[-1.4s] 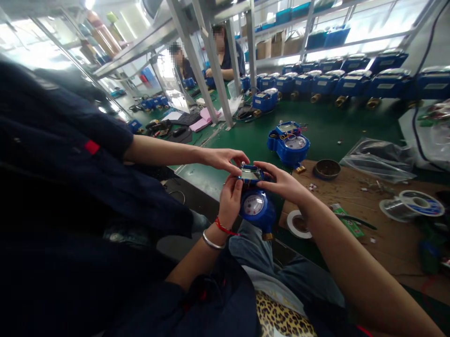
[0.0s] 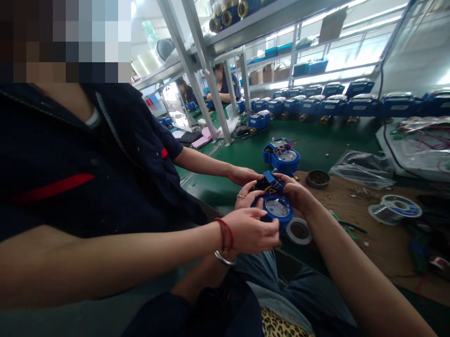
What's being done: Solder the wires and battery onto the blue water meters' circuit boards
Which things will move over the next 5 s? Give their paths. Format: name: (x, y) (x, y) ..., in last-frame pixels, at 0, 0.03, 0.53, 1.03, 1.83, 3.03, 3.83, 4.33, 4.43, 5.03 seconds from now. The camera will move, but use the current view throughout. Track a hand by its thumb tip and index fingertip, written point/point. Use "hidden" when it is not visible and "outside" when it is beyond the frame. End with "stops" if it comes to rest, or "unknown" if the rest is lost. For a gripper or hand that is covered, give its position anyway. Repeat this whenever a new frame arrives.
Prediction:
blue water meter with exposed circuit board and wires: (282, 156) (282, 156) (282, 156) (282, 156) (282, 156) (282, 156) (261, 174) (259, 196) stops
left hand: (262, 200)/(264, 197) (262, 200)/(262, 196) (286, 205)/(287, 227) (236, 190)/(246, 206) (251, 229)/(243, 201) (279, 168)/(276, 169) (253, 175)/(255, 177) (247, 191)/(254, 193) (247, 190)/(255, 193) (249, 191)/(258, 192)
right hand: (282, 191)/(272, 176) (282, 191)/(272, 176) (283, 191)/(272, 175) (269, 190)/(264, 177) (278, 182)/(271, 176) (316, 193)/(308, 192) (311, 195)/(305, 194) (302, 199)/(296, 198) (302, 199)/(296, 199) (295, 203)/(287, 187)

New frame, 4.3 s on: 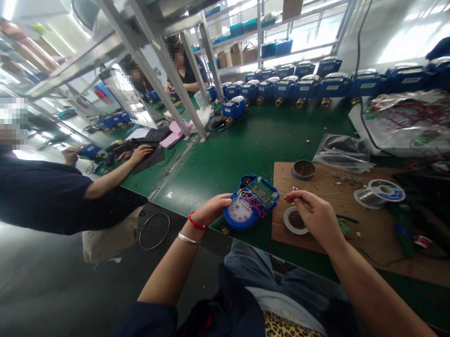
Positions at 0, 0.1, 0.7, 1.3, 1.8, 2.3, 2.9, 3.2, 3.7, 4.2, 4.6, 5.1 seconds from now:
left hand: (233, 201)/(241, 200) (233, 200)/(242, 200) (235, 201)/(246, 198) (235, 201)/(242, 189) (241, 200)/(238, 201) (236, 190)/(235, 193) (231, 192)/(240, 186) (232, 199)/(240, 190) (236, 201)/(235, 186) (241, 189)/(243, 190) (234, 182)/(238, 183) (239, 190)/(242, 192)
right hand: (296, 200)/(288, 199) (296, 201)/(288, 200) (289, 208)/(279, 191) (288, 211)/(278, 190) (286, 212)/(276, 188) (285, 212)/(277, 188) (267, 214)/(271, 186) (258, 202)/(264, 180) (259, 183)/(263, 159) (261, 175)/(256, 166) (271, 175)/(276, 164) (253, 197)/(253, 201)

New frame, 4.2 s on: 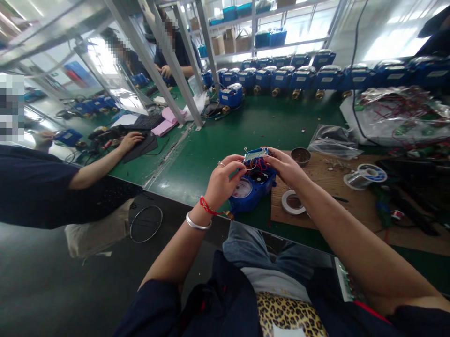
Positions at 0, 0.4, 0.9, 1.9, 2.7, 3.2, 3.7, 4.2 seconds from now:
left hand: (246, 171)/(248, 172) (239, 164)/(242, 166) (244, 172)/(247, 174) (250, 181)/(252, 182) (248, 183)/(250, 183) (245, 181)/(246, 180) (247, 180)/(249, 180) (242, 176)/(244, 177)
right hand: (264, 158)/(258, 151) (274, 158)/(277, 148) (256, 180)/(255, 184) (257, 178)/(260, 184) (255, 179)/(258, 184) (260, 179)/(261, 182) (263, 179)/(256, 176) (269, 182)/(266, 168)

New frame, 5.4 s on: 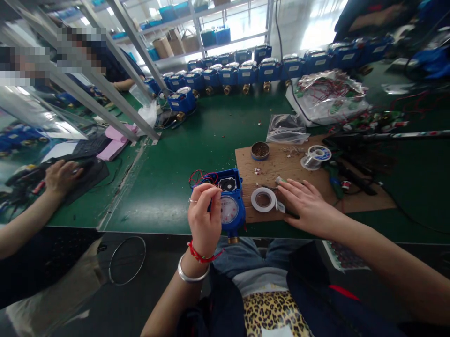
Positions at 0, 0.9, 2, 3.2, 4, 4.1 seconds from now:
blue water meter with exposed circuit board and wires: (226, 201) (223, 203) (222, 203) (220, 202) (216, 203) (221, 204)
green-handled cutting pliers: hidden (296, 174) (277, 183) (237, 192) hidden hidden
right hand: (287, 214)/(279, 189) (302, 181)/(292, 179) (285, 196)/(279, 178) (241, 195)/(239, 194) unknown

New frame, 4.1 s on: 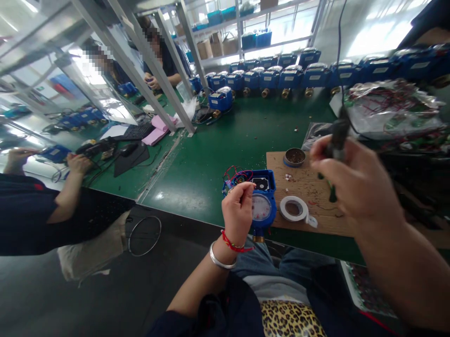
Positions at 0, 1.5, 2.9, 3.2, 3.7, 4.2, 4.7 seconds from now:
green-handled cutting pliers: hidden (265, 190) (347, 137) (310, 183) (339, 193) stops
left hand: (250, 187)/(254, 188) (253, 187)/(256, 187) (255, 187)/(257, 191) (254, 186)/(256, 189) (247, 186)/(245, 179) (249, 188)/(248, 188) (249, 189)/(248, 188)

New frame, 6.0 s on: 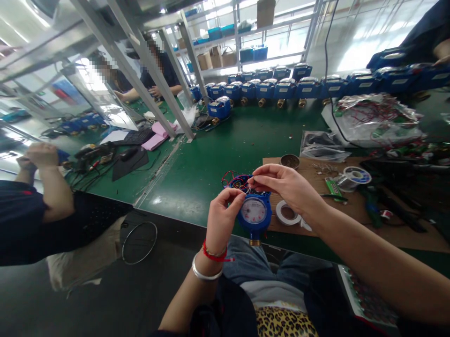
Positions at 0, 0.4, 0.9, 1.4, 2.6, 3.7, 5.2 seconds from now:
blue water meter with exposed circuit board and wires: (252, 203) (251, 204) (251, 204) (251, 204) (248, 205) (234, 199) (237, 190)
left hand: (244, 195)/(245, 198) (245, 196)/(246, 199) (245, 196)/(246, 199) (245, 195)/(246, 198) (243, 199)/(241, 204) (217, 192)/(216, 194) (222, 189)/(227, 192)
right hand: (253, 176)/(254, 175) (251, 177)/(252, 177) (251, 177)/(252, 177) (251, 181)/(252, 177) (245, 190)/(247, 195) (240, 185)/(233, 173) (244, 193)/(236, 173)

